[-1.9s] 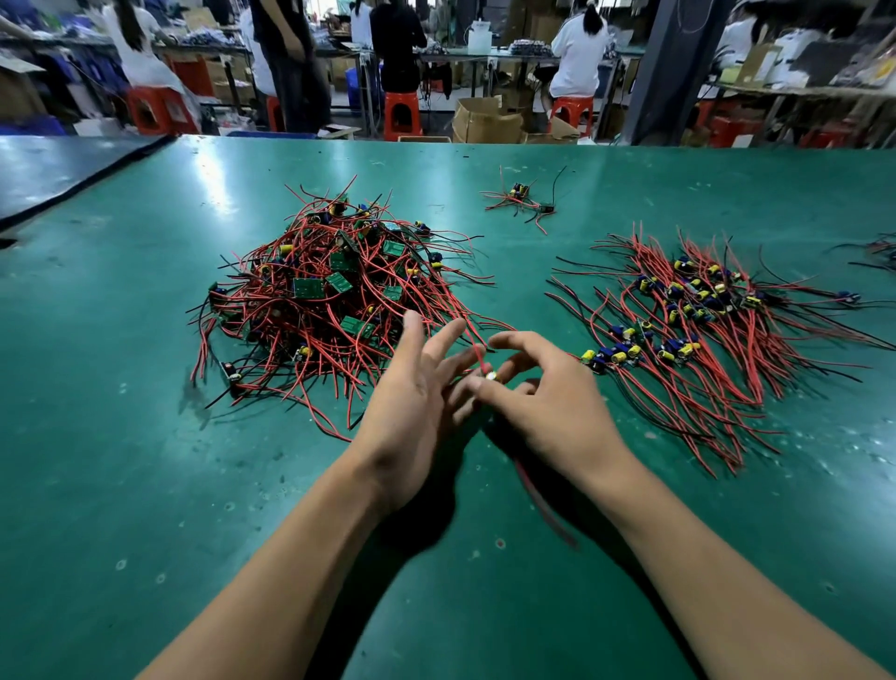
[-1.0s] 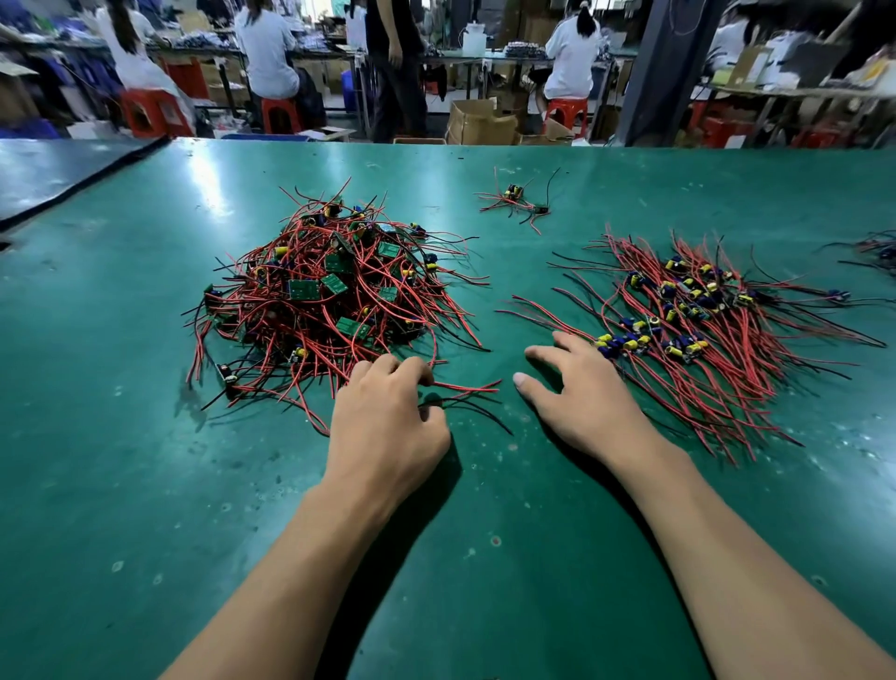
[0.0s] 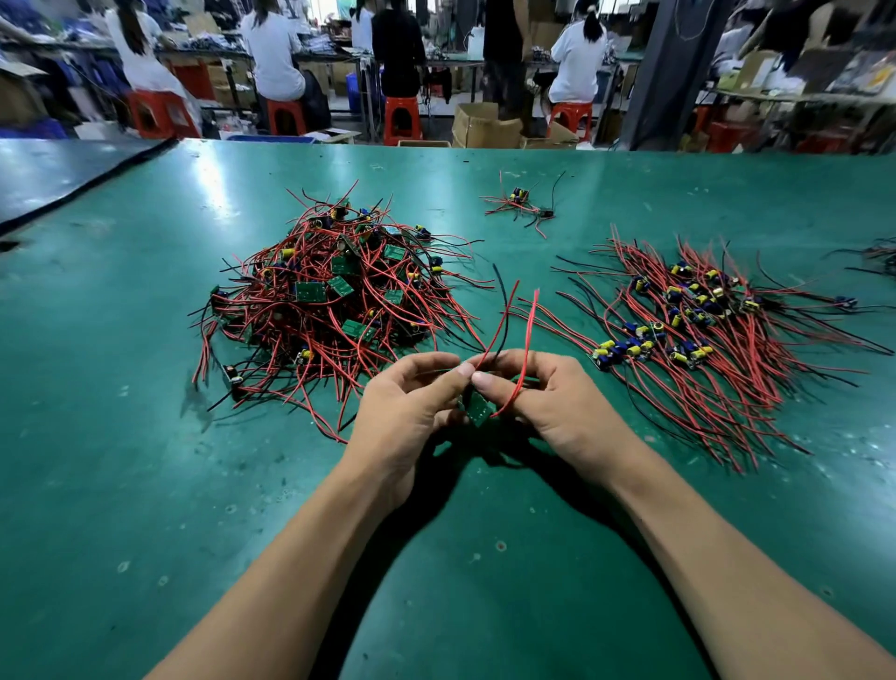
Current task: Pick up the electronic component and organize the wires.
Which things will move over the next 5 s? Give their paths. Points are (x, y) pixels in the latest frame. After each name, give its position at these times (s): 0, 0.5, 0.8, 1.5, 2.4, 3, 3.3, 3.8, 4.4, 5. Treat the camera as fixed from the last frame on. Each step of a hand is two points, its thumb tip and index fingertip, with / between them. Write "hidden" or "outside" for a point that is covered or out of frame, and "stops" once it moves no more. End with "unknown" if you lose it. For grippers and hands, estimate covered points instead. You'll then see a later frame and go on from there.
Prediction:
small circuit board with red and black wires: (477, 407) (500, 406) (498, 426) (500, 445) (501, 459) (502, 466) (494, 436) (481, 361) (484, 338) (547, 352)
left hand: (470, 369)/(464, 365) (506, 409)/(510, 388) (502, 400)/(508, 401) (512, 419)/(521, 433) (519, 427)/(521, 447) (527, 435)/(532, 454) (511, 401)/(518, 419) (478, 362)/(482, 342) (492, 356)/(479, 323) (486, 363)/(500, 358)
right hand: (474, 380)/(466, 371) (495, 345)/(508, 361) (486, 359)/(506, 371) (516, 345)/(524, 363) (523, 340)/(520, 365) (558, 318)/(574, 353) (584, 292)/(530, 339) (459, 407)/(496, 399) (510, 323)/(483, 350) (524, 329)/(508, 361)

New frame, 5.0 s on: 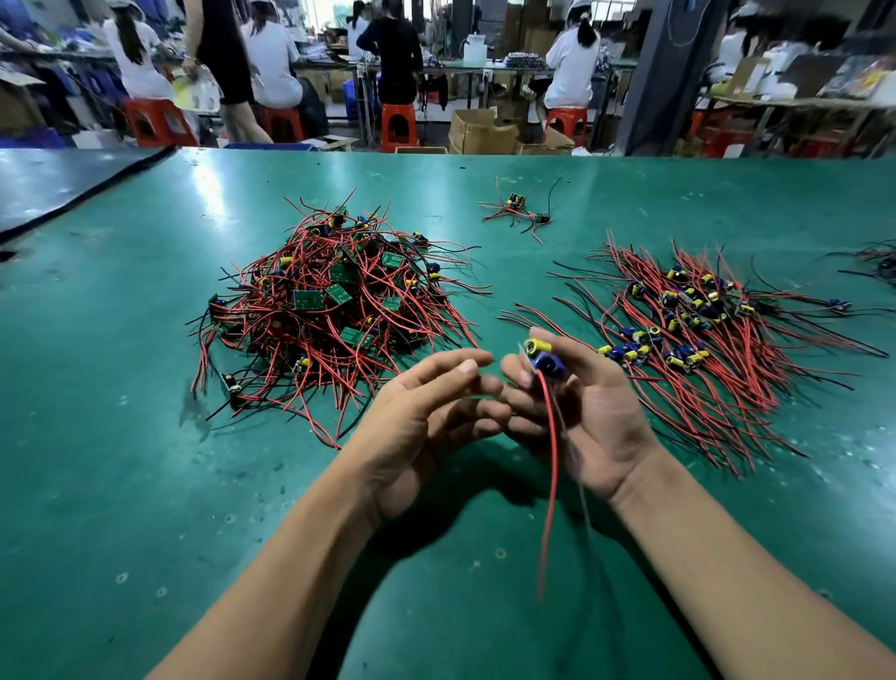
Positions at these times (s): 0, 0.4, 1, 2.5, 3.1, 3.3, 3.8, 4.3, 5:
small circuit board with red and black wires: (543, 359) (510, 396) (498, 410) (493, 435) (500, 459) (504, 461) (493, 431) (505, 457) (496, 435)
left hand: (484, 370)/(497, 365) (496, 391)/(491, 389) (496, 398)/(501, 400) (491, 410)/(503, 421) (512, 441)/(524, 450) (513, 440)/(526, 450) (496, 408)/(506, 415) (515, 432)/(527, 443) (498, 393)/(514, 415)
right hand: (520, 336)/(505, 368) (479, 366)/(495, 385) (485, 379)/(481, 386) (485, 388)/(468, 399) (525, 344)/(506, 354) (538, 328)/(534, 355) (491, 360)/(469, 382) (534, 332)/(521, 354) (576, 299)/(525, 337)

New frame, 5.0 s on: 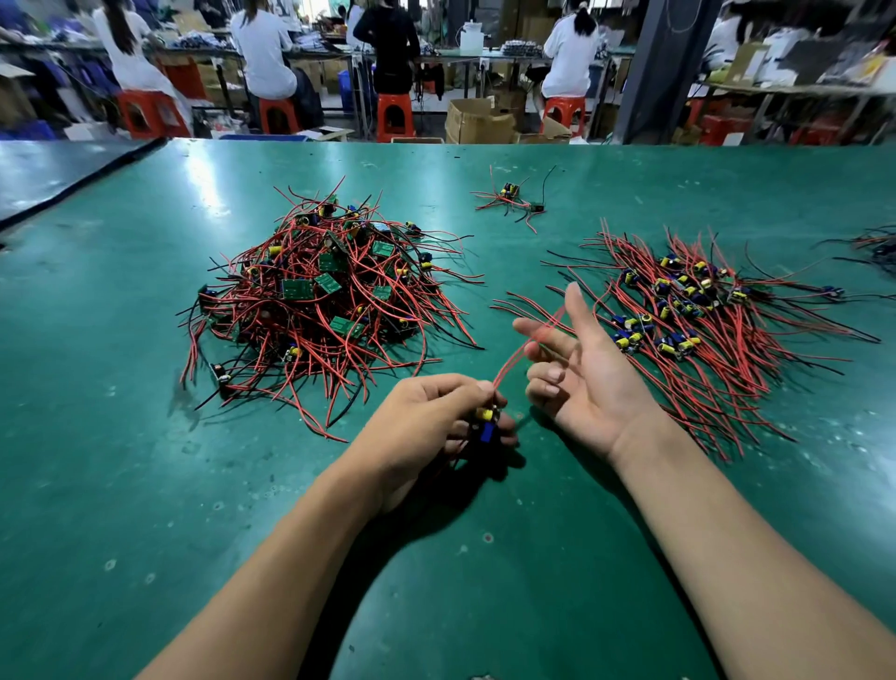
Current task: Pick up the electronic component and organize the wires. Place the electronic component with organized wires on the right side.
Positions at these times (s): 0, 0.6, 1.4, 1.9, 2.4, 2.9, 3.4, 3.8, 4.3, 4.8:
small circuit board with red and black wires: (484, 422) (524, 342) (576, 323) stops
small circuit board with red and black wires: hidden hidden hidden hidden hidden (454, 393) (499, 340) (505, 338) (511, 332) (512, 325)
left hand: (486, 381)/(502, 403) (430, 326)/(475, 338) (385, 335)/(370, 336) (381, 335)/(371, 301) (395, 350)/(396, 348) (468, 369)/(461, 383) (434, 347)/(459, 356) (434, 350)/(455, 357) stops
right hand: (565, 286)/(515, 325) (516, 346)/(526, 326) (504, 358)/(503, 358) (508, 356)/(505, 358) (508, 357)/(506, 359) (513, 377)/(488, 351) (498, 351)/(494, 352) (507, 344)/(504, 343) (515, 336)/(515, 331) (515, 329)/(513, 330)

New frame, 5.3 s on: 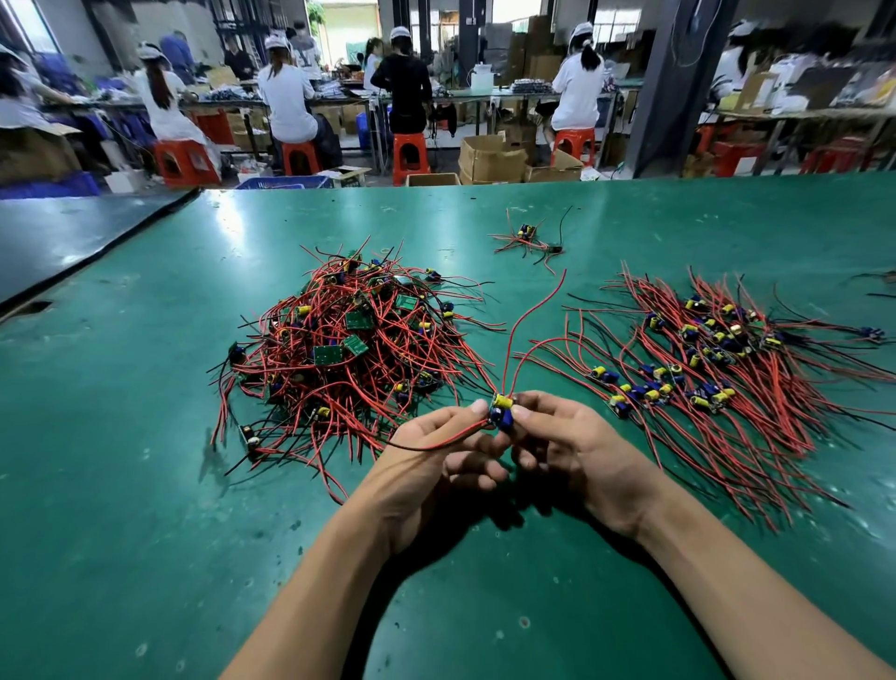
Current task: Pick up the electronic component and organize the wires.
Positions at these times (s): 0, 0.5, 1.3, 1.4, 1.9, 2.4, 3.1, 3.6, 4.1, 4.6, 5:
small circuit board with red and black wires: (503, 412) (499, 415) (494, 429) (498, 430) (497, 452) (502, 467) (508, 483) (495, 470) (508, 491) stops
left hand: (493, 405)/(499, 416) (493, 415)/(500, 420) (495, 419)/(496, 431) (498, 419)/(498, 433) (494, 436)/(501, 442) (513, 433)/(516, 449) (525, 456)/(531, 468) (506, 436)/(519, 449) (526, 461)/(534, 479) (525, 459)/(530, 473) (522, 456)/(528, 470)
right hand: (512, 416)/(502, 410) (511, 416)/(503, 412) (500, 414)/(498, 413) (498, 414)/(496, 414) (491, 430)/(472, 421) (509, 411)/(525, 421) (571, 369)/(576, 396) (506, 410)/(490, 428) (549, 394)/(546, 394) (572, 377)/(580, 381) (584, 365)/(594, 387)

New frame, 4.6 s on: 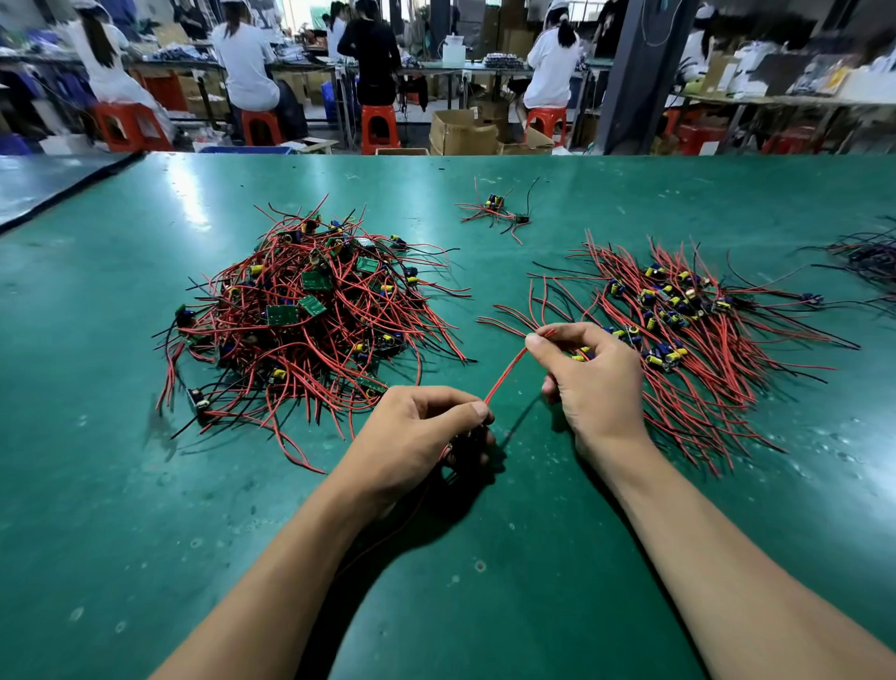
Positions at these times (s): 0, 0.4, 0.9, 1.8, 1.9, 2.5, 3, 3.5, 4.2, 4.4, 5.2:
small circuit board with red and black wires: (468, 440) (466, 440) (462, 438) (443, 356) (443, 354) (473, 405) (475, 416) (467, 424) (471, 447) (468, 433) (467, 435)
left hand: (483, 412)/(488, 426) (481, 410)/(486, 423) (476, 405)/(482, 418) (433, 352)/(442, 337) (436, 358)/(440, 337) (469, 390)/(483, 386) (470, 412)/(482, 399) (471, 397)/(483, 408) (492, 424)/(495, 433) (481, 407)/(487, 420) (486, 388)/(493, 415)
right hand: (531, 335)/(539, 339) (543, 323)/(552, 343) (550, 313)/(555, 332) (442, 376)/(457, 397) (462, 356)/(464, 386) (468, 375)/(476, 375) (470, 367)/(474, 367) (460, 377)/(466, 383) (545, 322)/(555, 341) (527, 315)/(505, 344) (539, 322)/(552, 337)

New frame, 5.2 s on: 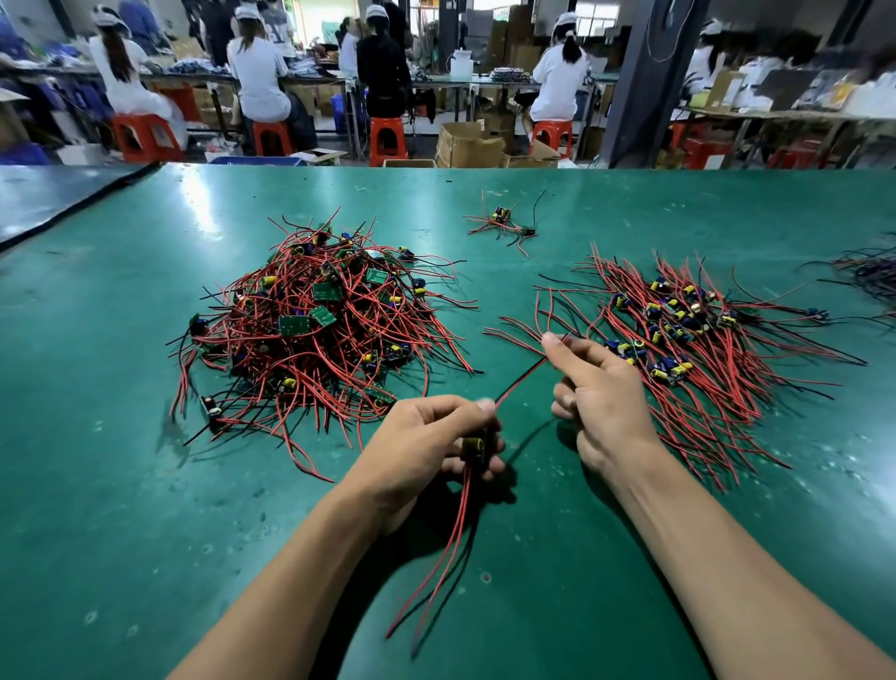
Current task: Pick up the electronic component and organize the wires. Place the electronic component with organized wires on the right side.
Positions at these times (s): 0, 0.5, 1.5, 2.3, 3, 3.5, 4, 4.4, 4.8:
small circuit board with red and black wires: (475, 447) (468, 400) (590, 344) stops
small circuit board with red and black wires: hidden hidden hidden (378, 397) (380, 401) (452, 377) (436, 370) (438, 393) (475, 414)
left hand: (493, 401)/(500, 427) (400, 337)/(462, 357) (455, 407)/(457, 380) (470, 415)/(460, 407) (469, 411)/(449, 421) (533, 467)/(518, 472) (457, 386)/(457, 380) (448, 375)/(466, 384) (490, 409)/(501, 409)
right hand: (546, 336)/(559, 350) (452, 408)/(488, 401) (539, 387)/(558, 392) (497, 401)/(507, 378) (486, 407)/(482, 379) (477, 416)/(482, 392) (485, 405)/(487, 414) (475, 400)/(471, 423) (476, 386)/(457, 382)

